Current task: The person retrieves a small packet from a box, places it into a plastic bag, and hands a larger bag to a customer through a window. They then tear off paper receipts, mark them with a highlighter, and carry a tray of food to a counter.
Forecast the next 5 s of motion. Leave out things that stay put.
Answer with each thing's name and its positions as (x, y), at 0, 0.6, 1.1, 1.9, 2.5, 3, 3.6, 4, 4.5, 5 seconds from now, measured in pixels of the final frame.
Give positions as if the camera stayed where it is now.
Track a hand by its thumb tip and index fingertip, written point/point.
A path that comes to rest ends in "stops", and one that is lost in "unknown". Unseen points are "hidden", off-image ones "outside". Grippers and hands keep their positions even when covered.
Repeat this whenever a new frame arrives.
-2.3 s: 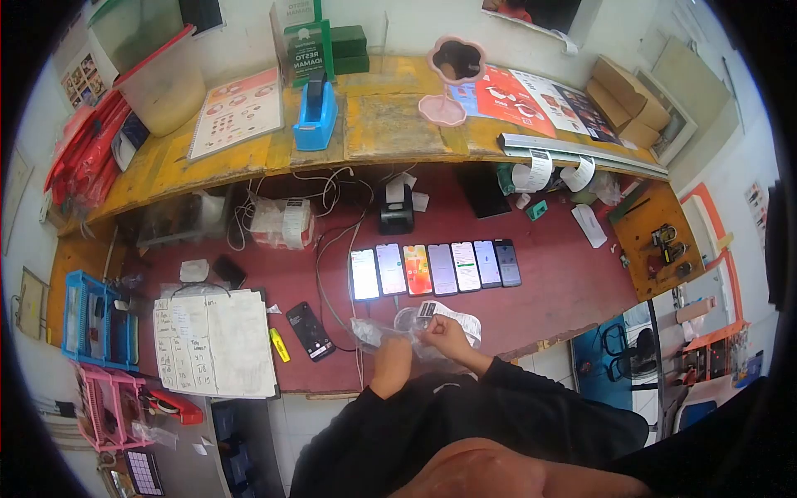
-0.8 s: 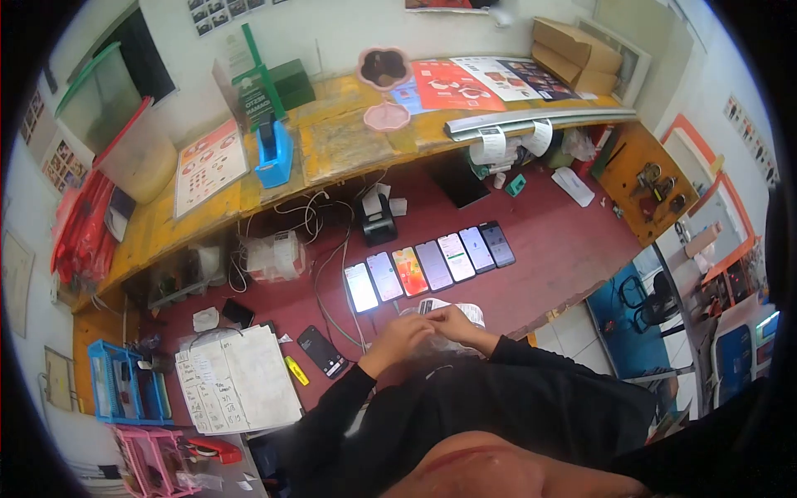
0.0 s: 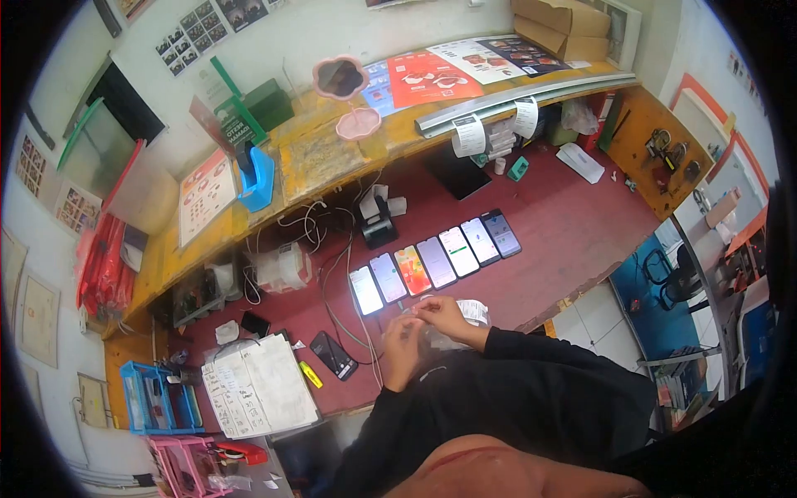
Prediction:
clear plastic bag of food boxes: (448, 329) (442, 330) (441, 330) (442, 333) (444, 328) (444, 328) (444, 325) (444, 325) (443, 323) (428, 332)
left hand: (419, 323)/(415, 319) (410, 322)/(410, 322) (409, 329)/(408, 326) (409, 332)/(410, 329) (412, 327)/(409, 320) (416, 327)/(413, 323) (416, 331)/(410, 329) (419, 333)/(411, 335) (417, 335)/(411, 339) (367, 347)/(358, 338)
right hand: (417, 312)/(414, 310) (416, 319)/(412, 314) (416, 322)/(413, 321) (417, 327)/(414, 326) (420, 322)/(417, 323) (420, 322)/(423, 324) (417, 322)/(421, 324) (424, 316)/(429, 313) (417, 327)/(421, 325) (412, 335)/(412, 315)

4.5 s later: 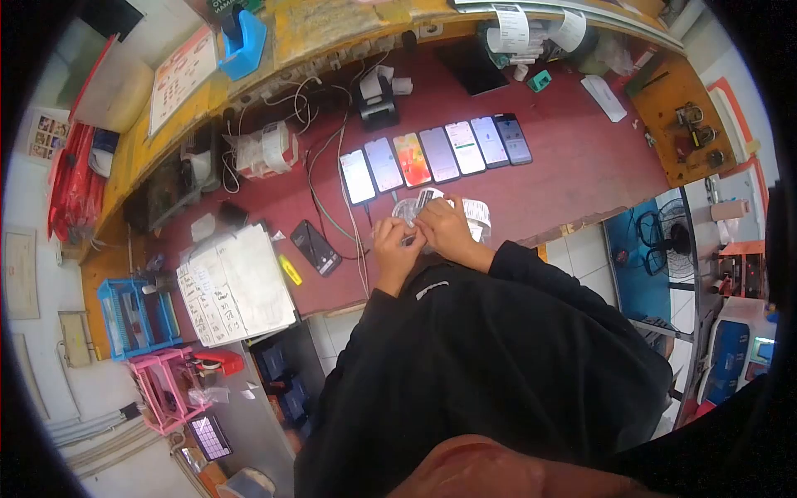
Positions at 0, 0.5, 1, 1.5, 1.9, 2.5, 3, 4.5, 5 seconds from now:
clear plastic bag of food boxes: (442, 222) (424, 230) (464, 169) outside outside outside outside outside hidden
left hand: (417, 231)/(410, 235) (359, 240)/(348, 229) (342, 268)/(332, 264) (398, 237)/(384, 233) (396, 259)/(386, 256) (390, 205)/(380, 201) (365, 71)/(363, 74) (350, 4)/(346, 3) outside
right hand: (419, 222)/(423, 221) (412, 231)/(414, 206) (499, 85)/(492, 96) unknown

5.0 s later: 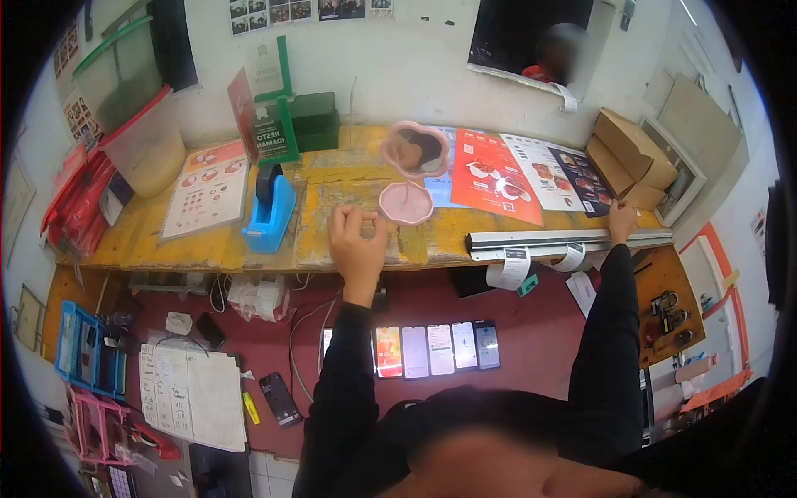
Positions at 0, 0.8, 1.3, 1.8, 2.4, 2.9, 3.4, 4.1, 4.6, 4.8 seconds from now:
white printed order receipt: (511, 268) (511, 268) (511, 268) (511, 268) (507, 257) (507, 253) (503, 258) (530, 241) (528, 66) (516, 64)
white printed order receipt: (569, 258) (569, 258) (569, 258) (569, 258) (549, 276) (541, 274) (538, 263) (521, 267) stops
left hand: (373, 220)/(369, 219) (378, 218)/(369, 212) (386, 216)/(364, 203) (490, 264)/(489, 252) (511, 264)/(518, 260) (510, 264)/(520, 258) (504, 266)/(518, 264) (535, 218)/(531, 204) (403, 202)/(381, 181) (403, 200)/(378, 179)
right hand: (615, 201)/(619, 205) (614, 203)/(615, 205) (615, 204)/(615, 205) (615, 228)/(616, 231) (558, 281)/(568, 262) (550, 281)/(561, 260) (556, 262)/(560, 249) (563, 248)/(552, 209) (537, 77)/(535, 73) (528, 71)/(533, 65)

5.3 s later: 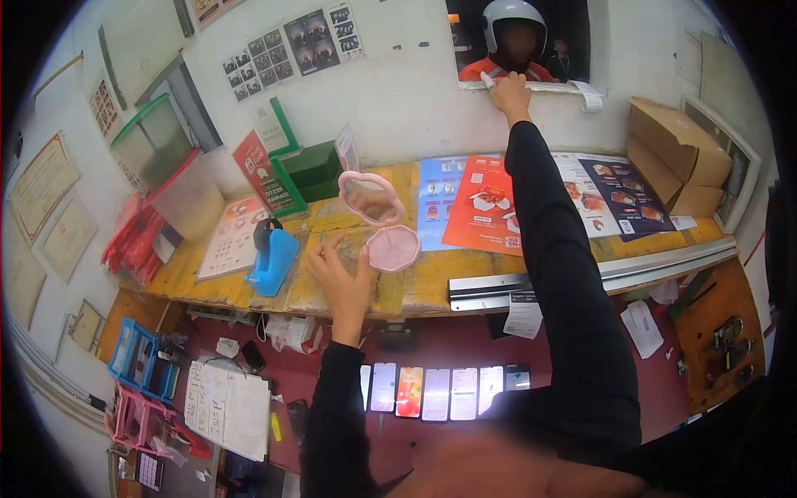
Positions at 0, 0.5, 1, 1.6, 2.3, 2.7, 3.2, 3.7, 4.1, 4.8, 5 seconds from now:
long white printed receipt: hidden hidden hidden hidden (407, 304) (437, 360) (304, 451) outside outside outside outside
left hand: (364, 252)/(341, 239) (363, 252)/(341, 242) (360, 253)/(341, 244) (348, 260)/(332, 254) (267, 470)/(268, 470) (278, 431)/(281, 430) (261, 423)/(274, 403) (203, 478)/(209, 445) outside/(207, 472) outside outside
right hand: (487, 78)/(502, 82) (479, 79)/(501, 78) (484, 81)/(499, 80) (396, 401)/(406, 394) (404, 319)/(409, 311) (436, 349)/(444, 348) (309, 474)/(315, 469) outside outside outside outside

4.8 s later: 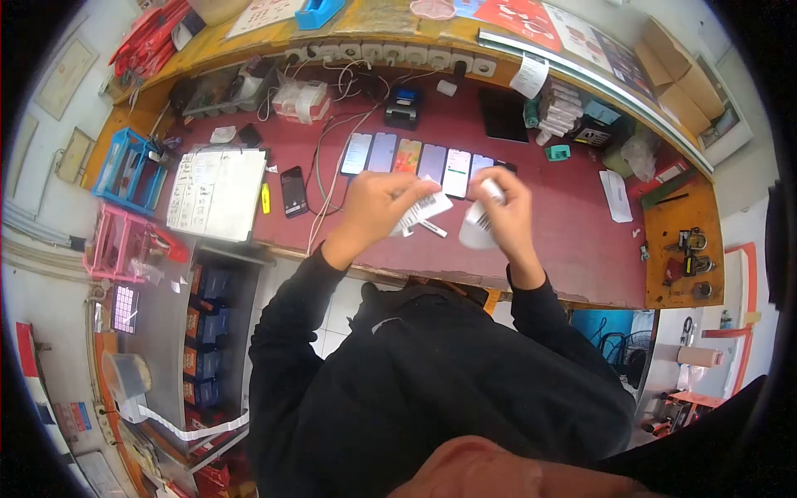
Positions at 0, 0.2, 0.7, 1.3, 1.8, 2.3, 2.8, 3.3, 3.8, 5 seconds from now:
long white printed receipt: (421, 209) (449, 197) (465, 212) (558, 85) stops
short torn-off order slip: (479, 222) (498, 222) (489, 209) (437, 211) (399, 213) (366, 255) (308, 290) (341, 242) stops
yellow highlighter: (265, 198) (265, 198) (265, 198) (265, 198) (265, 198) (265, 198) (263, 191) (294, 193) (358, 227) (352, 243)
left hand: (436, 192)/(430, 194) (443, 204)/(428, 199) (453, 219)/(445, 205) (363, 240)/(354, 226) (387, 235)/(388, 227) (365, 265)/(358, 245) (309, 296)/(298, 283) (347, 252)/(333, 231) (356, 254)/(332, 235) (356, 255)/(333, 235)
right hand: (469, 185)/(469, 193) (487, 195)/(493, 192) (483, 198)/(486, 187) (569, 77)/(570, 71) (414, 194)/(399, 183) (353, 220)/(346, 209) (262, 205)/(263, 201) (291, 191)/(293, 187) (353, 228)/(356, 229) (348, 243)/(348, 237)

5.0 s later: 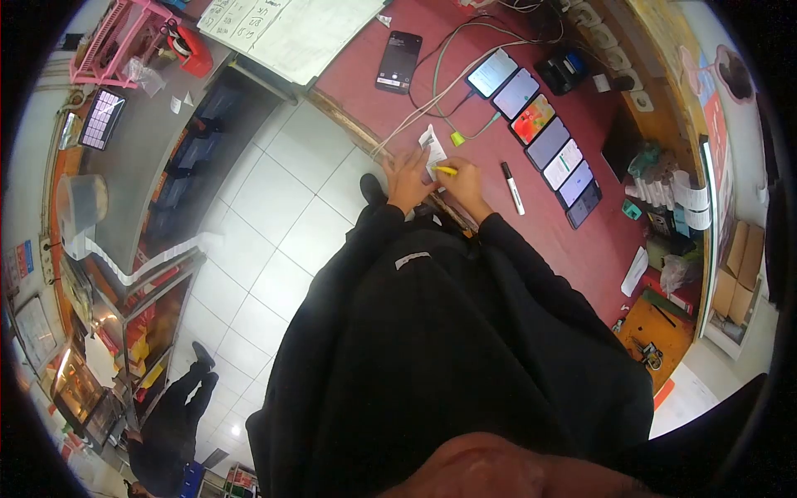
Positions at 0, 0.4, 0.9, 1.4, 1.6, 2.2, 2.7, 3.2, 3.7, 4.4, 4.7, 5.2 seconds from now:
short torn-off order slip: (432, 152) (434, 153) (436, 156) (436, 157) (437, 159) (334, 228) (313, 334) (295, 374) (217, 405) (153, 449) (113, 455) (94, 448)
yellow highlighter: (446, 171) (451, 172) (461, 178) (459, 174) (471, 166) (456, 147) (448, 162) hidden hidden hidden hidden hidden
left hand: (441, 183)/(429, 147) (440, 185)/(427, 147) (445, 192)/(429, 146) (444, 190)/(429, 145) (443, 191)/(428, 147) (346, 228)/(331, 217) (301, 331)/(305, 332) (285, 382)/(286, 380) (215, 404)/(213, 406) (152, 451)/(151, 451) (112, 460)/(111, 459) (90, 449)/(90, 447)
right hand: (442, 168)/(444, 161) (445, 171)/(448, 164) (455, 177)/(458, 172) (451, 175)/(455, 170) (465, 168)/(466, 164) (452, 149)/(456, 134) (429, 159)/(442, 138) (234, 323)/(224, 321) (221, 256)/(223, 250) (163, 349)/(162, 346) (151, 339)/(152, 335) (132, 367)/(133, 364)

